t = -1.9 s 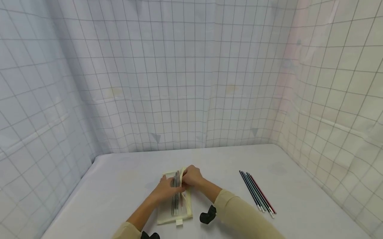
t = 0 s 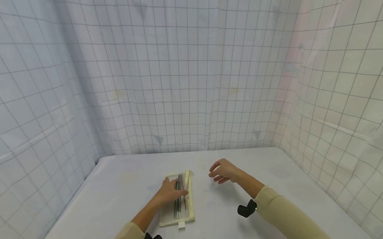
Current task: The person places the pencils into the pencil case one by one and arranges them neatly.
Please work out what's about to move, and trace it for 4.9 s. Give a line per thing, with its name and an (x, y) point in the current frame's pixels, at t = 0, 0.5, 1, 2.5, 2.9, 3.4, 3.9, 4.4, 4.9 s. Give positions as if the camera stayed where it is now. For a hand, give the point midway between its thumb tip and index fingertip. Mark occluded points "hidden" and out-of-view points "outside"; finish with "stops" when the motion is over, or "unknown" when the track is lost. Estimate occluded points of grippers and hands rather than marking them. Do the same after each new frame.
red pencil: (263, 194) (263, 194) (263, 194) (265, 197) (268, 196) (267, 193) (253, 188) (234, 186) (214, 190)
right hand: (203, 174) (217, 172) (231, 172) (253, 184) (253, 183) (253, 179) (238, 171) (220, 172) (200, 178)

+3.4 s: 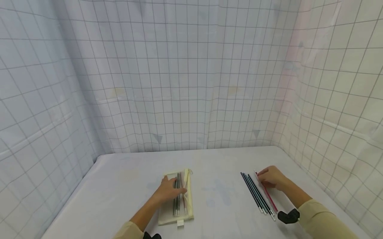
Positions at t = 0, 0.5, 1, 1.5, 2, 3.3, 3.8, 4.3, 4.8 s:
red pencil: (266, 192) (252, 187) (233, 184) (213, 189) (201, 193) (181, 193) stops
right hand: (252, 178) (237, 170) (219, 171) (199, 176) (188, 181) (180, 178) (191, 173) (204, 168) (212, 167)

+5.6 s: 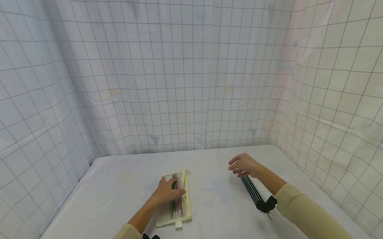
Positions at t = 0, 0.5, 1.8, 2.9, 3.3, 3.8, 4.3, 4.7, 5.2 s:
dark green pencil: (258, 195) (258, 195) (259, 195) (257, 186) (246, 185) (229, 184) (215, 186) (207, 187) (200, 190)
right hand: (223, 166) (233, 168) (247, 181) (243, 174) (232, 172) (218, 171) (203, 174) (196, 176) (189, 178)

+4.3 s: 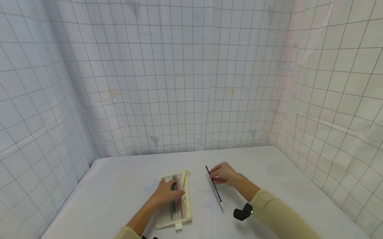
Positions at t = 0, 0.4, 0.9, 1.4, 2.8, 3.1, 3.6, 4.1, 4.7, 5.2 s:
dark green pencil: (215, 187) (207, 188) (200, 191) (192, 196) (181, 196) (181, 196) hidden hidden hidden hidden
right hand: (203, 175) (196, 177) (189, 179) (180, 183) (175, 186) (179, 183) (186, 180) (196, 177) (208, 175) (217, 174)

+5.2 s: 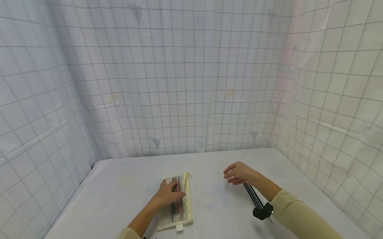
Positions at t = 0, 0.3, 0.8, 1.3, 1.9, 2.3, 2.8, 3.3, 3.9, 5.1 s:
dark green pencil: (258, 199) (258, 199) (258, 199) (260, 200) (261, 195) (253, 190) (235, 187) (228, 188) (215, 189) (188, 192)
right hand: (218, 175) (224, 176) (238, 177) (246, 184) (247, 182) (238, 175) (222, 172) (215, 172) (203, 174) (181, 181)

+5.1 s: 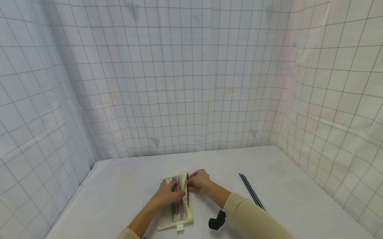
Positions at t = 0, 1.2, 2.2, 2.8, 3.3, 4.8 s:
dark green pencil: (188, 192) (181, 198) hidden hidden hidden hidden
right hand: (181, 180) (178, 185) (196, 179) (209, 178) (223, 176) (245, 181)

